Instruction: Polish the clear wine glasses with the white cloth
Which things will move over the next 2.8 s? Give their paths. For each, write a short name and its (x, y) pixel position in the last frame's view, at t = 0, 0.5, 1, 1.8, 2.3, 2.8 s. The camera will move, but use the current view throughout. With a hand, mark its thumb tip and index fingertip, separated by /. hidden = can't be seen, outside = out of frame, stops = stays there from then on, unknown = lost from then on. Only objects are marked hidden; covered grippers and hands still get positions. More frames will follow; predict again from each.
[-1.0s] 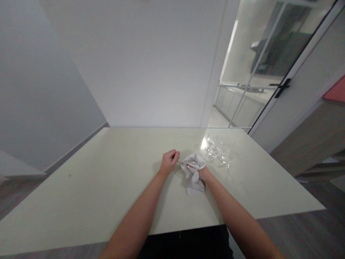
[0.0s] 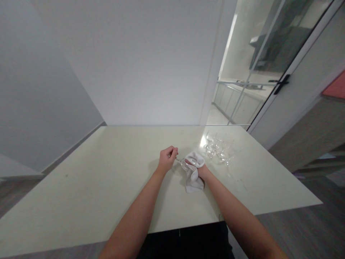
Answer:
clear wine glass: (186, 163) (186, 165) (185, 164) (185, 153) (190, 156) (185, 156)
white cloth: (194, 172) (194, 172) (192, 172) (196, 166) (195, 158) (189, 166)
left hand: (177, 149)/(177, 156) (176, 149)/(176, 156) (173, 147)/(175, 155) (174, 145)/(176, 152) (190, 159)/(191, 159) (185, 153)/(182, 148)
right hand: (186, 162)/(188, 164) (184, 168)/(187, 166) (183, 166)/(184, 163) (195, 153)/(189, 155) (189, 156)/(190, 152) (183, 162)/(182, 158)

